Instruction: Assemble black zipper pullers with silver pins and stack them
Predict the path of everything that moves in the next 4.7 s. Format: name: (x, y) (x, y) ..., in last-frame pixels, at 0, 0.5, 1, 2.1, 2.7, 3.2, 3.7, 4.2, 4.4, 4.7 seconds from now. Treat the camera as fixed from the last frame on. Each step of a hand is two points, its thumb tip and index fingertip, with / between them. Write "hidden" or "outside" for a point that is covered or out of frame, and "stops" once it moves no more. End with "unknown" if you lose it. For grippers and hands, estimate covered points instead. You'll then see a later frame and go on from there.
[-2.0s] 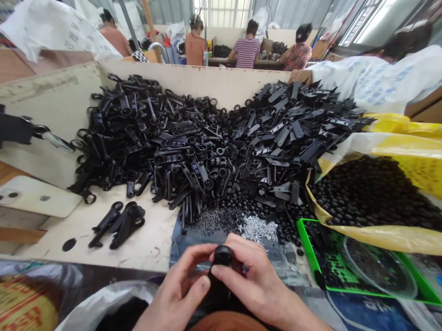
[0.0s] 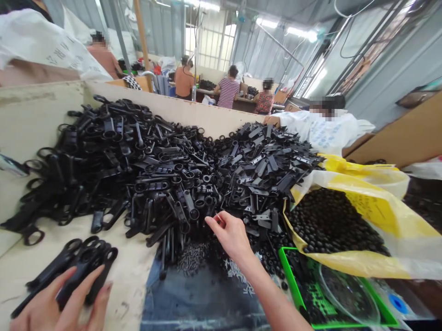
black zipper puller: hidden (211, 255) (192, 278) (203, 302) (204, 316) (210, 325) outside (197, 327) (192, 328) outside
right hand: (206, 217)/(210, 228) (219, 244)/(224, 258) (219, 247)/(221, 246) (221, 287)/(210, 289) (224, 303)/(209, 303) (229, 317)/(215, 316) (220, 321)/(213, 301) (203, 306)/(194, 301) (202, 305)/(190, 302) (196, 323)/(187, 308)

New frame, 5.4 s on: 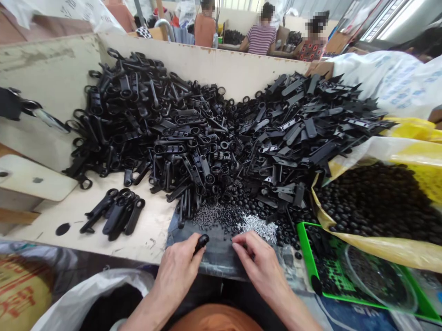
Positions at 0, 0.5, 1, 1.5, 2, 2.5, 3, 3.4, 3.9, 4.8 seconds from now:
black zipper puller: (200, 245) (190, 236) (191, 243) (194, 246) (203, 259) (210, 266) (210, 255) (210, 257) (206, 256) (203, 253)
thin silver metal pin: hidden hidden hidden hidden (222, 249) hidden hidden hidden (214, 255) (210, 252)
left hand: (200, 245)/(203, 249) (203, 235)/(202, 239) (210, 235)/(208, 245) (214, 239)/(210, 249) (220, 246)/(210, 257) (222, 271)/(223, 254) (218, 265)/(219, 244) (217, 259)/(218, 264) (214, 251)/(217, 256) (214, 251)/(210, 256)
right hand: (238, 242)/(233, 246) (224, 237)/(221, 244) (212, 236)/(210, 241) (214, 241)/(211, 245) (226, 251)/(221, 248) (227, 252)/(223, 250) (222, 253)/(217, 256) (221, 258)/(214, 264) (239, 266)/(218, 258) (231, 261)/(215, 251)

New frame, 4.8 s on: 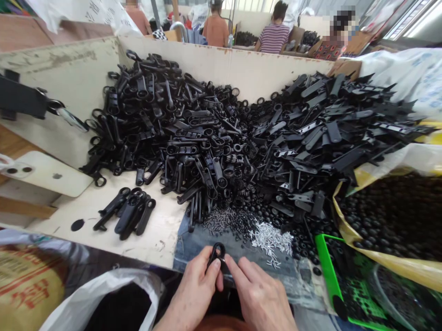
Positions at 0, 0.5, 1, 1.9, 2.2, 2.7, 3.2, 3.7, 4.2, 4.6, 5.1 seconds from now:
black zipper puller: (215, 259) (214, 260) (213, 262) (220, 260) (227, 262) (228, 271) (208, 258) (217, 267) (220, 263) (221, 262) (209, 246)
thin silver metal pin: (222, 259) (221, 261) (220, 262) (226, 263) (233, 278) (246, 304) (242, 276) (233, 249) (226, 265) (226, 264) hidden
left hand: (226, 259)/(222, 263) (223, 257)/(221, 268) (221, 256)/(221, 260) (222, 262)/(223, 264) (225, 272)/(230, 264) (233, 285)/(236, 271) (222, 247)/(220, 249) (226, 266)/(223, 265) (228, 264)/(229, 267) (229, 266)/(226, 262) (224, 248)/(216, 242)
right hand: (245, 271)/(227, 258) (241, 270)/(226, 259) (239, 268)/(225, 259) (231, 277)/(224, 266) (230, 280)/(226, 276) (281, 323)/(251, 300) (257, 293)/(244, 277) (246, 258)/(232, 251) (243, 278)/(226, 268) (238, 283)/(228, 272) (292, 253)/(285, 242)

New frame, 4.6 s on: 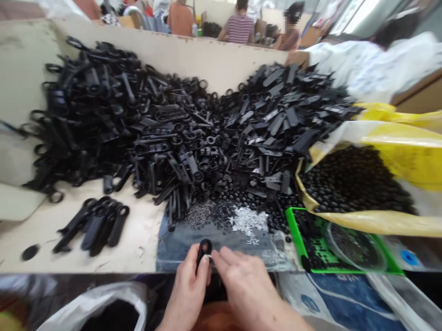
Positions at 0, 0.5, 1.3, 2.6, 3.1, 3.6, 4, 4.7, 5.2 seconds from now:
black zipper puller: (203, 255) (187, 242) (205, 240) (205, 250) (197, 255) (193, 252) (199, 254) (206, 266) (209, 267)
left hand: (210, 256)/(209, 253) (201, 241)/(196, 237) (207, 240)/(211, 224) (211, 258)/(214, 240) (199, 263)/(199, 254) (195, 261)/(190, 249) (202, 261)/(199, 231) (209, 286)/(212, 238) (203, 288)/(208, 249)
right hand: (220, 270)/(211, 262) (263, 230)/(257, 222) (232, 238)/(228, 240) (204, 248)/(204, 247) (193, 258)/(192, 252) (191, 256)/(195, 248) (195, 257)/(195, 250) (201, 272)/(202, 265) (204, 284)/(203, 277)

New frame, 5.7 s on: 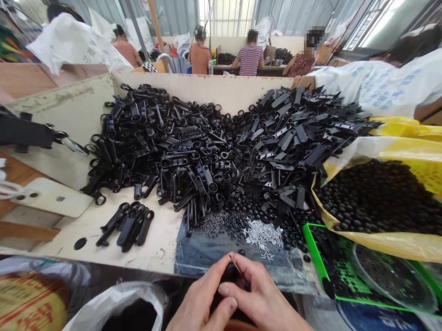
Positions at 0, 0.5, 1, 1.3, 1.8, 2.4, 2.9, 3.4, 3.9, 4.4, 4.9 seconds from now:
black zipper puller: (229, 278) (232, 269) (230, 267) (227, 274) (154, 240) (120, 216) (139, 222) stops
black zipper puller: hidden hidden hidden hidden hidden hidden hidden (202, 230) (218, 258) (220, 268) (221, 269)
thin silver metal pin: hidden hidden hidden hidden hidden (191, 228) (213, 222) (236, 197) hidden hidden hidden
left hand: (224, 301)/(225, 257) (220, 282)/(220, 243) (223, 281)/(229, 251) (230, 279)/(233, 263) (153, 251)/(157, 228) (130, 231)/(132, 210) (204, 220)/(215, 209) (214, 216)/(211, 219) (223, 236)/(228, 241) (222, 256)/(228, 249) (227, 271)/(228, 263)
right hand: (222, 286)/(225, 285) (223, 268)/(225, 271) (222, 274)/(221, 276) (222, 280)/(220, 283) (203, 248)/(200, 235) (186, 238)/(187, 230) (216, 223)/(208, 219) (231, 204)/(232, 202) (230, 245)/(221, 239) (235, 258)/(226, 242) (236, 269)/(221, 255)

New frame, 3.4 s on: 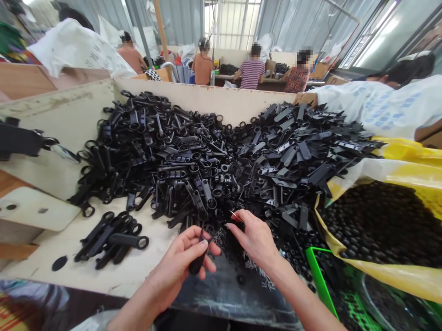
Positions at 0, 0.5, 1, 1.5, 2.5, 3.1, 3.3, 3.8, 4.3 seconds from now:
black zipper puller: (198, 257) (215, 293) (217, 304) (218, 304) (222, 322) (214, 318) (209, 317) (207, 317) (203, 316)
left hand: (212, 240)/(208, 243) (221, 267)/(227, 270) (219, 290)/(225, 276) (224, 307)/(225, 293) outside/(229, 319) outside/(213, 326) outside/(208, 320) (214, 328)/(213, 311) (211, 319)/(207, 309)
right hand: (230, 223)/(231, 221) (229, 276)/(219, 269) (234, 292)/(224, 273) (235, 307)/(218, 290) (223, 315)/(224, 315) (227, 310)/(221, 298) (222, 306)/(215, 294) (214, 312)/(212, 298) (223, 312)/(218, 292)

